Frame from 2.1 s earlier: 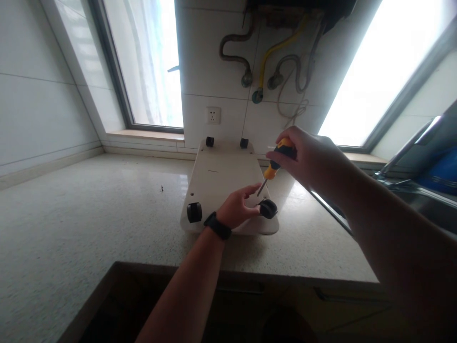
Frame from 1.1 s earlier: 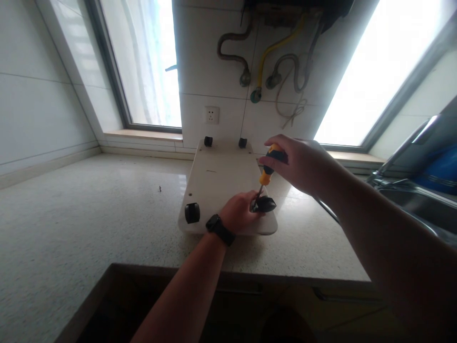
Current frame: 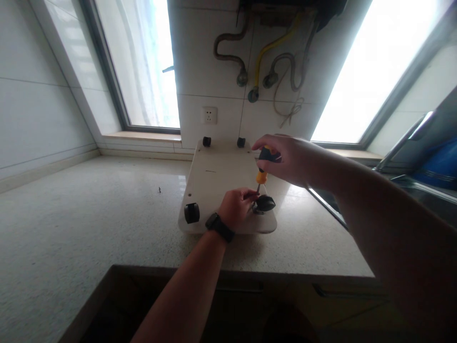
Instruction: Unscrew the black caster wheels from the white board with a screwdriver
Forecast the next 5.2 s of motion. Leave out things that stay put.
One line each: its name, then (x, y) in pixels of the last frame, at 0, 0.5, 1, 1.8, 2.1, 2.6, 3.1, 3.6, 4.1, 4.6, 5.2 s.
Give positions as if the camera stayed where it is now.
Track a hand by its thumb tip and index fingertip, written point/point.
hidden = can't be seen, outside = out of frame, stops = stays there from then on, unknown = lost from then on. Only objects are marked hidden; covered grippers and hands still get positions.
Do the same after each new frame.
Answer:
yellow and black screwdriver: (262, 172) (259, 171) (257, 173) (254, 173) (254, 172) (281, 152) (289, 196) (294, 224) stops
small dark screw: hidden hidden hidden hidden hidden (251, 190) (251, 188) (258, 191) (202, 172) (155, 189) (159, 190)
left hand: (259, 197)/(262, 196) (260, 196)/(263, 194) (262, 195)/(257, 200) (260, 196)/(258, 199) (260, 194)/(257, 197) (255, 195)/(255, 190) (251, 190)/(255, 187) (258, 196)/(263, 191) (196, 180)/(202, 175) (154, 192)/(157, 190) (157, 193)/(159, 193)
right hand: (258, 163)/(252, 150) (260, 165)/(252, 146) (250, 166)/(252, 147) (247, 167)/(247, 146) (248, 166)/(247, 147) (286, 138)/(290, 121) unknown

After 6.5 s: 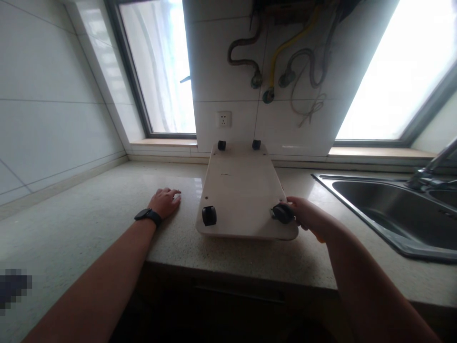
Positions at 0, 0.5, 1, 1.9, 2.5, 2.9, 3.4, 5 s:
left hand: (180, 198)/(181, 193) (181, 198)/(182, 194) (182, 197)/(182, 191) (180, 197)/(180, 193) (176, 197)/(178, 195) (177, 197)/(180, 194) (191, 180)/(194, 181) (269, 209)/(281, 204)

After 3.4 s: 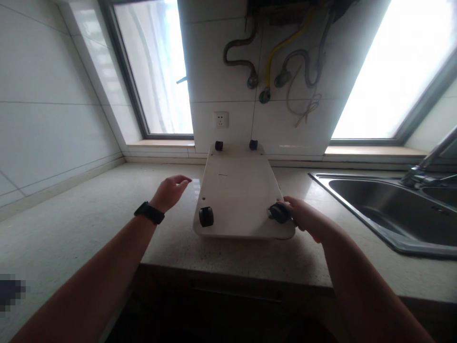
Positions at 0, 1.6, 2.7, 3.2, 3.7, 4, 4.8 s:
yellow and black screwdriver: (315, 237) hidden (295, 192) (293, 194) (290, 188) stops
left hand: (188, 181)/(191, 182) (266, 209)/(277, 204) (262, 209)/(276, 206) (263, 209)/(277, 206) (267, 209)/(271, 208) (275, 212)/(279, 209) (280, 211)/(279, 209)

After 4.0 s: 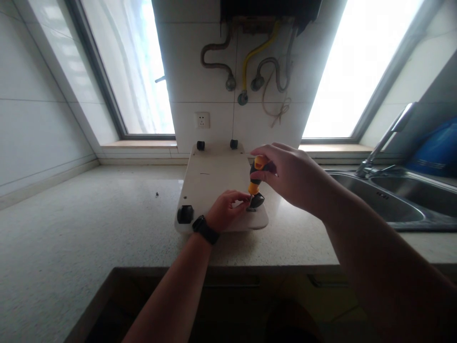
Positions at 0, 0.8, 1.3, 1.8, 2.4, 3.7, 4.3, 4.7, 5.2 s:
right hand: (252, 175)/(248, 156) (254, 174)/(253, 163) (257, 178)/(249, 168) (249, 179)/(250, 165) (247, 179)/(248, 163) (249, 177)/(239, 161) (253, 177)/(241, 163) (244, 180)/(239, 164) (249, 178)/(236, 160)

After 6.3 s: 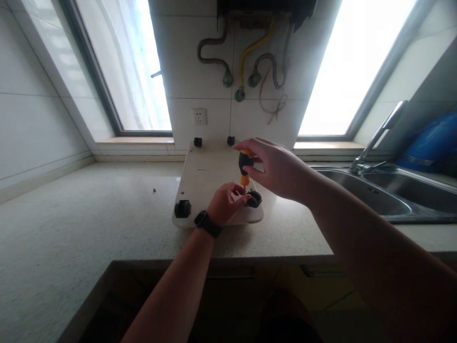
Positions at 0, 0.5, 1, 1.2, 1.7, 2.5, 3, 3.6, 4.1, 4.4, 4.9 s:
yellow and black screwdriver: (245, 173) (246, 175) (247, 173) (250, 173) (249, 173) (246, 172) (238, 175) (247, 166) (277, 154) (308, 149) (286, 216)
left hand: (249, 197)/(244, 194) (251, 197)/(244, 197) (250, 207)/(250, 195) (248, 205)/(248, 196) (248, 199)/(251, 193) (251, 198)/(246, 194) (249, 196)/(241, 196) (243, 189)/(245, 187) (243, 193)/(244, 193) stops
right hand: (247, 169)/(232, 150) (240, 175)/(234, 153) (250, 173)/(234, 152) (241, 172)/(239, 157) (252, 171)/(240, 150) (247, 173)/(233, 155) (237, 177)/(228, 157) (251, 163)/(242, 139) (290, 143)/(291, 120) (320, 138)/(324, 113) (255, 194)/(261, 203)

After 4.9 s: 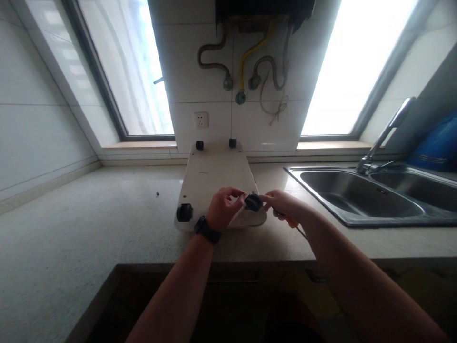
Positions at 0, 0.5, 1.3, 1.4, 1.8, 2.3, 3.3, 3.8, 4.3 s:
yellow and black screwdriver: (288, 219) (289, 220) (289, 220) (289, 221) (288, 223) (288, 223) (286, 221) (284, 216) (280, 209)
black caster wheel: (253, 202) (253, 202) (253, 202) (253, 202) (253, 202) (243, 261) (231, 248) (224, 238) (202, 220)
small dark screw: (243, 194) (239, 192) (149, 196) (151, 197) (153, 194) stops
left hand: (243, 197)/(245, 196) (234, 194)/(237, 190) (149, 199)/(149, 198) (151, 199)/(151, 197) (151, 201)/(148, 189) (239, 273)/(244, 257) (232, 252)/(227, 247) (223, 239)/(219, 235) (199, 215)/(202, 212)
right hand: (257, 197)/(263, 206) (258, 199)/(262, 208) (257, 199)/(260, 207) (258, 199)/(260, 207) (259, 199)/(261, 207) (259, 200)/(260, 209) (259, 198)/(257, 203) (258, 190)/(254, 185) (257, 183)/(254, 181)

